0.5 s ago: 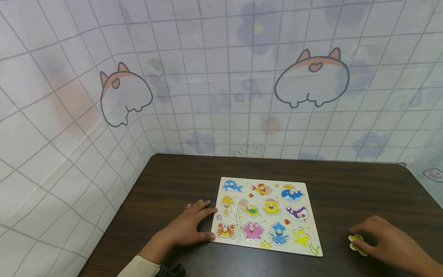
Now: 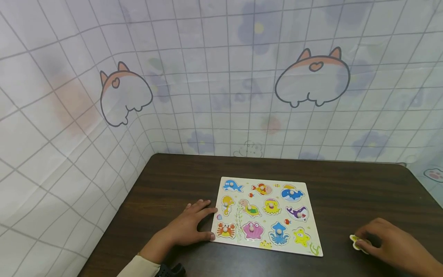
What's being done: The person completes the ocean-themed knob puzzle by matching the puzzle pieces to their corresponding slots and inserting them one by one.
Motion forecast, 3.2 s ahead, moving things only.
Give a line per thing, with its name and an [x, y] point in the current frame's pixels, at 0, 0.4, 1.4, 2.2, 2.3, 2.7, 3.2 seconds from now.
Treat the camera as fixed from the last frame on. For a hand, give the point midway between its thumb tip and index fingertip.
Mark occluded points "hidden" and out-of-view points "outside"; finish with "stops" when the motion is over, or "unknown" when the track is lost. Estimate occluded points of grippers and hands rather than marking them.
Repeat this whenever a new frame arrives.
yellow starfish puzzle piece: [359, 244] [354, 240] [324, 234] [307, 237] [305, 238] [302, 238] hidden
right hand: [349, 239] [347, 239] [316, 234] [299, 235] [297, 235] [294, 235] unknown

